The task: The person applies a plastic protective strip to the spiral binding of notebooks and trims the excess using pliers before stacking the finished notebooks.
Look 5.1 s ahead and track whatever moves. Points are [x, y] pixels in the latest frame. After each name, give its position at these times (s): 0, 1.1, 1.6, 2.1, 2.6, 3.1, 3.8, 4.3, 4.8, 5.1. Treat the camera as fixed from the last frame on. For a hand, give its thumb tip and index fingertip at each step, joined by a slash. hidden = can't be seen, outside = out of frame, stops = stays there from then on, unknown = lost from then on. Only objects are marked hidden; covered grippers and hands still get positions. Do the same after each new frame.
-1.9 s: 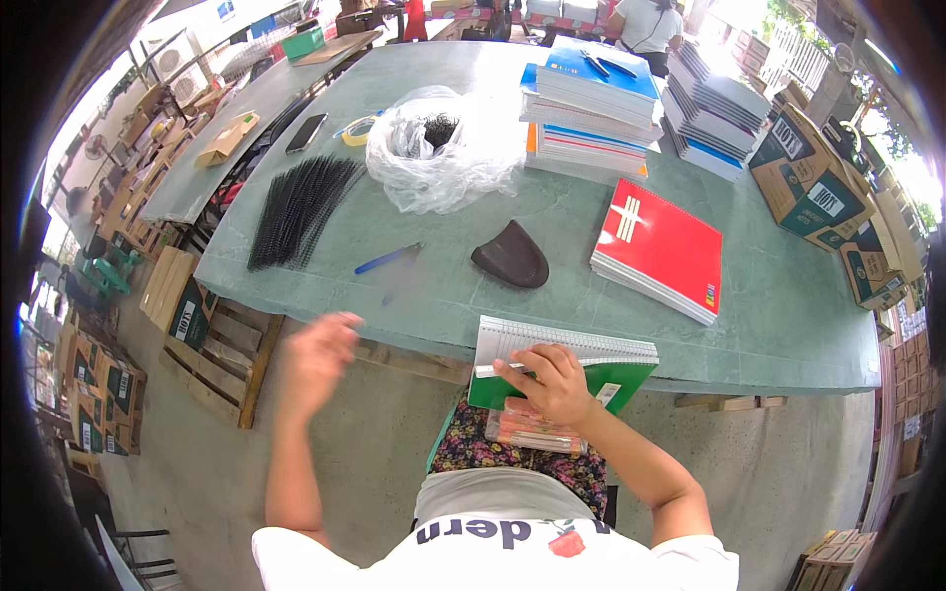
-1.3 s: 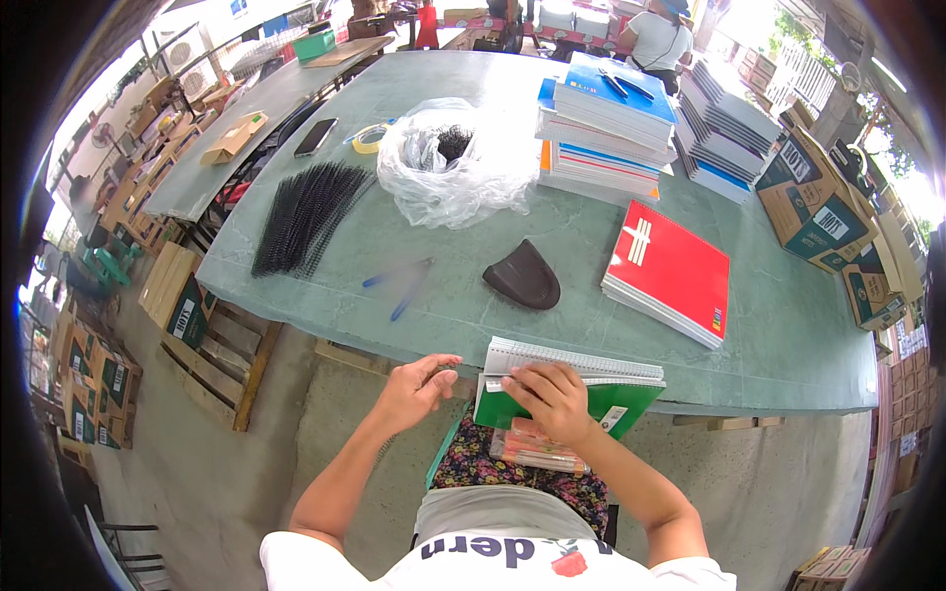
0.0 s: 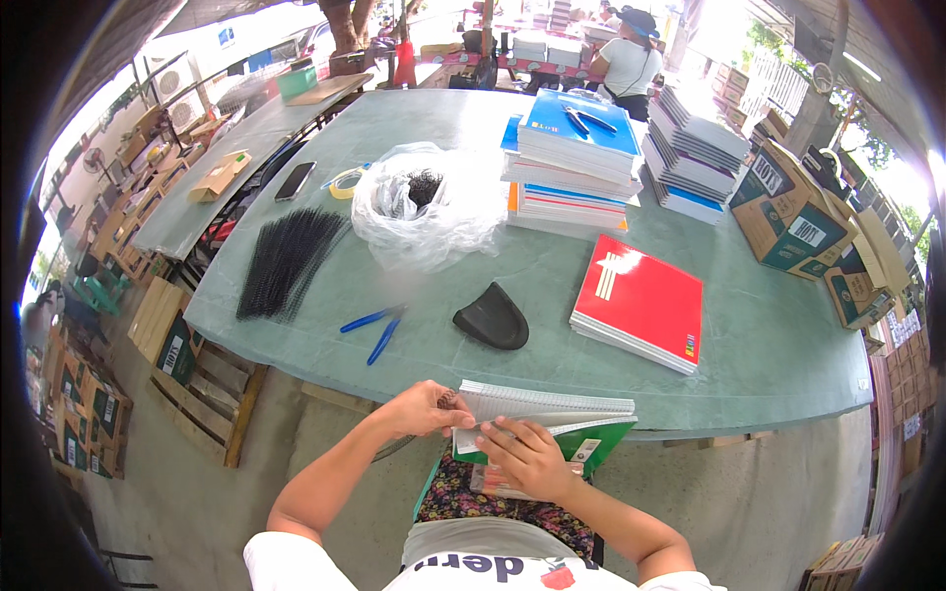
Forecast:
green notebook: [554, 448] [557, 449] [547, 437] [544, 436] [538, 432] [534, 431] [535, 434] [536, 435] [537, 437] [530, 439]
black rubber pad: [492, 319] [492, 319] [492, 319] [492, 319] [492, 319] [492, 319] [492, 319] [492, 319] [436, 413] [431, 411]
black spiral coil: [402, 440] [405, 431] hidden hidden hidden [432, 424] [425, 426] [417, 410] [399, 395] [389, 386]
left hand: [472, 422]/[463, 425] [468, 429]/[462, 429] [420, 401]/[416, 390] [460, 452]/[453, 406] [431, 424]/[430, 393] [452, 420]/[447, 413] [430, 432]/[424, 420] [469, 331]/[450, 327] [407, 416]/[393, 366] [421, 420]/[430, 395]
right hand: [497, 467]/[480, 438] [493, 471]/[477, 443] [485, 433]/[490, 416] [480, 414]/[480, 402] [465, 415]/[457, 399] [468, 410]/[463, 399] [473, 419]/[471, 410] [460, 412]/[467, 397] [523, 437]/[529, 421] [573, 440]/[576, 428]

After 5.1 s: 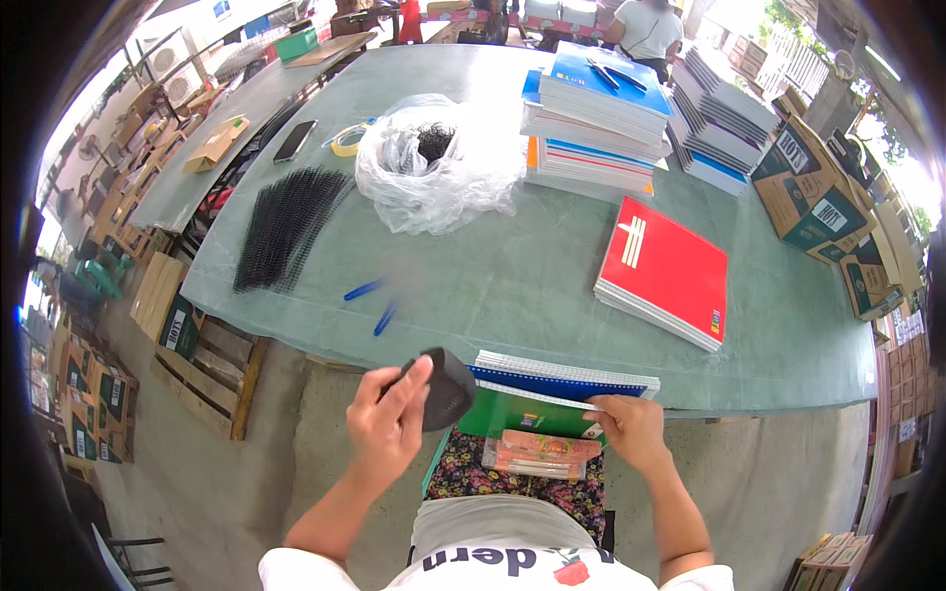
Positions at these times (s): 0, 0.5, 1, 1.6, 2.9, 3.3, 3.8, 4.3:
black rubber pad: [439, 390] [431, 381] [462, 380] [501, 435] [554, 458] [535, 313] [517, 296] [517, 296]
black spiral coil: [392, 361] [373, 344] [379, 347] [461, 371] [520, 384] [526, 391] [531, 400] [528, 401]
left hand: [427, 400]/[438, 373] [432, 394]/[442, 368] [440, 376]/[440, 346] [493, 422]/[522, 406] [557, 451]/[579, 437] [551, 289]/[553, 276] [585, 429]/[579, 411] [575, 429]/[571, 405]
right hand: [590, 417]/[593, 404] [585, 409]/[583, 400] [582, 411]/[572, 394] [572, 409]/[569, 396] [624, 398]/[606, 394] [588, 419]/[587, 407] [605, 424]/[605, 409] [607, 424]/[602, 411]

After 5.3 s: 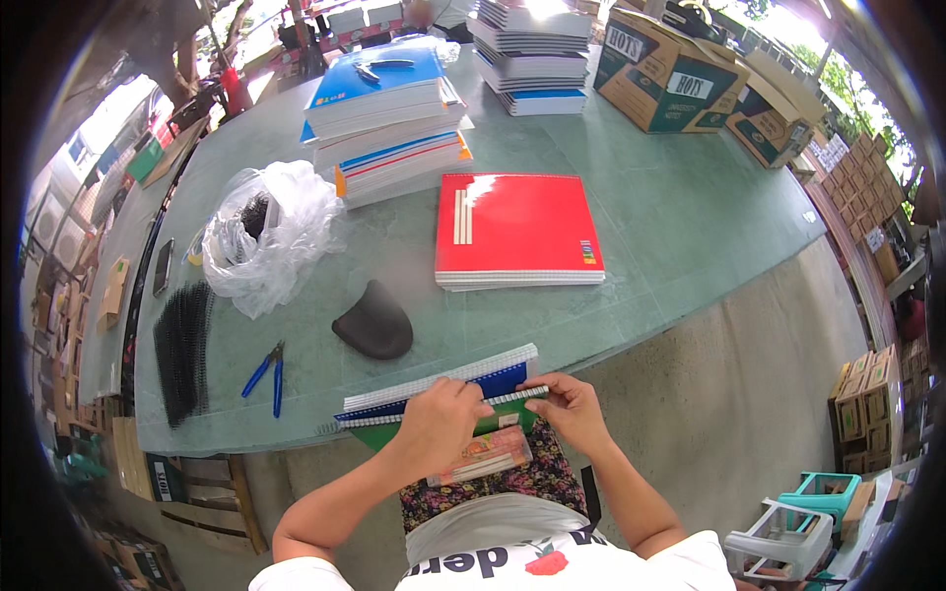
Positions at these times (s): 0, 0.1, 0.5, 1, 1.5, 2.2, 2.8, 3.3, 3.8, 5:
green notebook: [446, 423] [451, 422] [436, 427] [437, 431] [405, 451] [419, 435] [431, 428] [424, 427] [496, 374] [661, 259]
blue-handled pliers: [269, 374] [269, 374] [269, 374] [269, 374] [268, 405] [353, 449] [345, 469] [300, 430] [208, 257] [270, 355]
black spiral coil: [436, 409] [441, 409] [424, 408] [422, 409] [391, 429] [410, 401] [423, 400] [423, 402] [530, 322] [627, 268]
left hand: [478, 429]/[480, 401] [488, 422]/[490, 390] [531, 408]/[532, 395] [332, 346]/[308, 321] [274, 416]/[260, 403] [362, 460]/[374, 447] [344, 450]/[386, 444] [331, 429]/[330, 424] [248, 250]/[239, 255] [171, 365]/[172, 375]
right hand: [528, 402]/[523, 390] [531, 408]/[529, 394] [532, 406]/[529, 399] [522, 402]/[517, 391] [485, 411]/[484, 406] [366, 417]/[342, 411] [365, 414]/[359, 402] [367, 428]/[361, 416] [592, 338]/[591, 327] [427, 369]/[420, 338]

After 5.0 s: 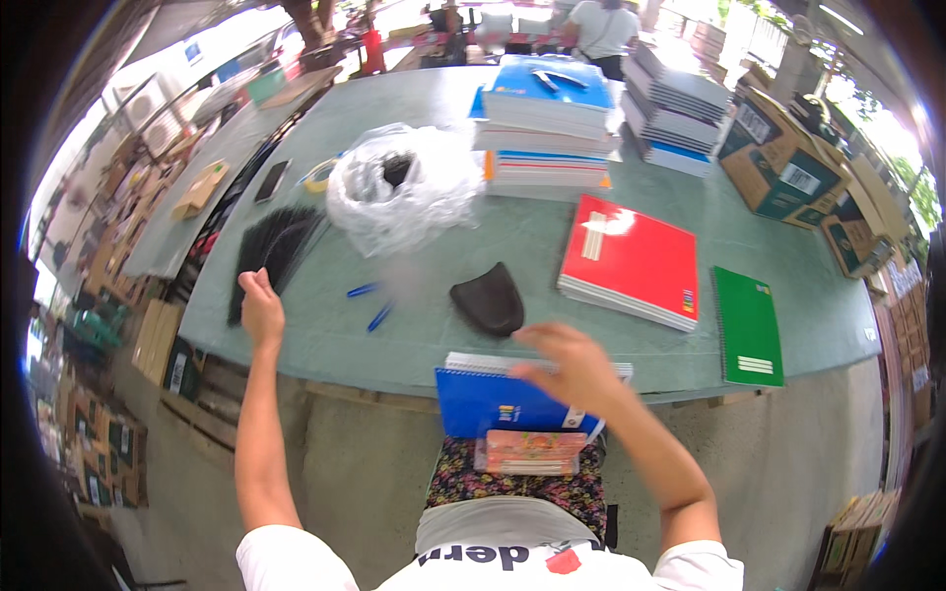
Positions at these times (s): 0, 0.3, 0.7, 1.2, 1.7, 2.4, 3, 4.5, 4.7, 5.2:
dark blue notebook: [520, 403] [540, 404] [546, 408] [546, 414] [546, 416] [546, 410] [546, 403] [545, 406] [531, 413] [525, 410]
black rubber pad: [489, 300] [489, 300] [489, 300] [489, 300] [489, 300] [489, 300] [489, 300] [477, 294] [425, 409] [427, 391]
black spiral coil: [276, 244] [204, 338] [373, 479] [401, 425] [390, 416] [410, 411] [428, 407] hidden [362, 392] [362, 384]
left hand: [258, 272]/[252, 282] [167, 339]/[174, 330] [452, 445]/[443, 394] [456, 395]/[451, 396] [460, 403]/[451, 402] [436, 424]/[425, 391] [446, 396]/[441, 386] [458, 284]/[428, 241] [414, 416]/[417, 384] [405, 396]/[404, 363]
right hand: [533, 355]/[536, 326] [493, 398]/[480, 382] [478, 398]/[473, 383] [495, 418]/[472, 398] [483, 439]/[473, 401] [471, 409]/[475, 388] [469, 380]/[466, 375] [480, 401]/[470, 369] [523, 409]/[531, 397] [545, 397]/[549, 390]

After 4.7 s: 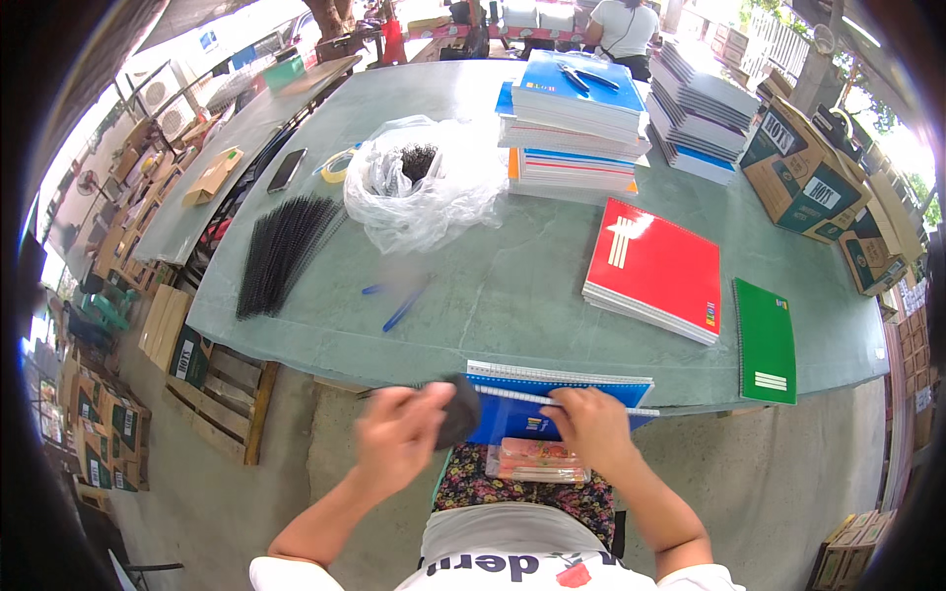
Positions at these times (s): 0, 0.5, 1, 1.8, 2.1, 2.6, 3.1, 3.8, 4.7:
black rubber pad: [448, 412] [450, 394] [460, 387] [506, 399] [510, 428] [545, 423] [569, 435] [511, 304] [512, 309]
black spiral coil: [381, 392] [382, 383] [382, 374] [435, 362] [494, 371] [522, 374] [540, 381] [533, 387] [538, 389]
left hand: [436, 418]/[442, 387] [426, 397]/[428, 364] [445, 387]/[444, 362] [484, 395]/[511, 371] [501, 419]/[520, 402] [531, 404]/[555, 382] [556, 390]/[579, 367] [496, 290]/[507, 269] [521, 315]/[517, 264]
right hand: [544, 415]/[552, 403] [566, 404]/[571, 397] [558, 405]/[561, 397] [556, 401]/[560, 392] [600, 413]/[599, 403] [604, 407]/[602, 394] [643, 384]/[603, 392] [603, 402]/[592, 395] [609, 418]/[606, 394]

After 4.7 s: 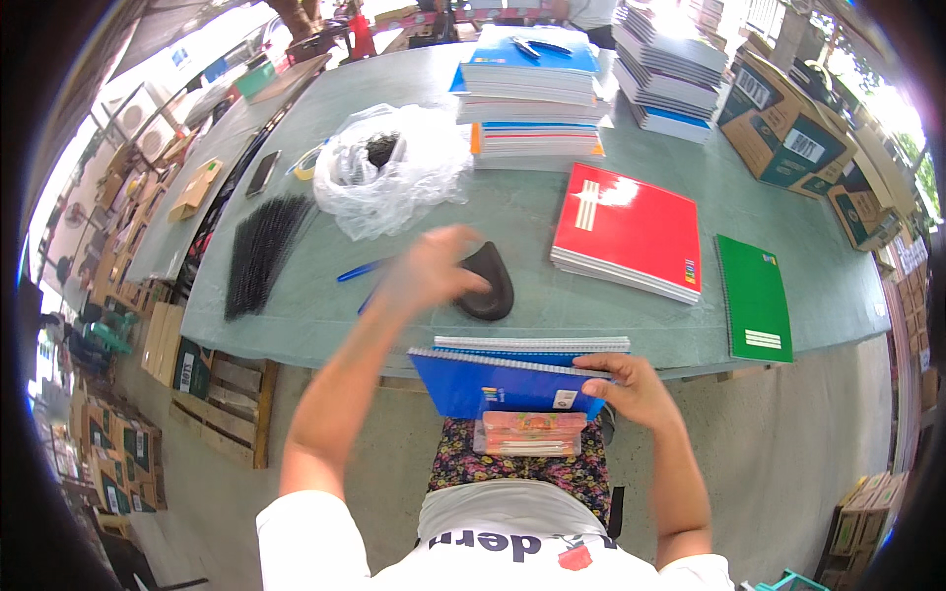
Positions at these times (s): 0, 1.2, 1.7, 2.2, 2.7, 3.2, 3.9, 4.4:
dark blue notebook: [513, 386] [492, 388] [498, 386] [493, 401] [755, 296] [732, 304] [725, 287] [730, 289]
light blue notebook: [532, 356] [532, 356] [532, 356] [532, 356] [532, 356] [532, 356] [532, 356] [497, 376]
blue-handled pliers: [367, 281] [394, 385] [399, 384] [356, 265] [348, 224] [354, 296] [338, 306] [338, 306]
black spiral coil: [503, 363] [483, 361] [492, 360] [481, 385] [839, 293] [701, 292] [698, 272] hidden
left hand: [480, 290]/[472, 240] [405, 395]/[399, 392] [415, 395]/[428, 402] [393, 282]/[387, 281] [355, 229]/[350, 225] [354, 300]/[330, 288] [254, 296]/[246, 289] [252, 269]/[248, 272]
right hand: [580, 387]/[576, 362] [423, 368]/[404, 362] [430, 363]/[430, 350] [451, 403]/[445, 382] [822, 299]/[817, 302] [770, 311]/[775, 314] [765, 304]/[767, 308] [606, 334]/[604, 321]

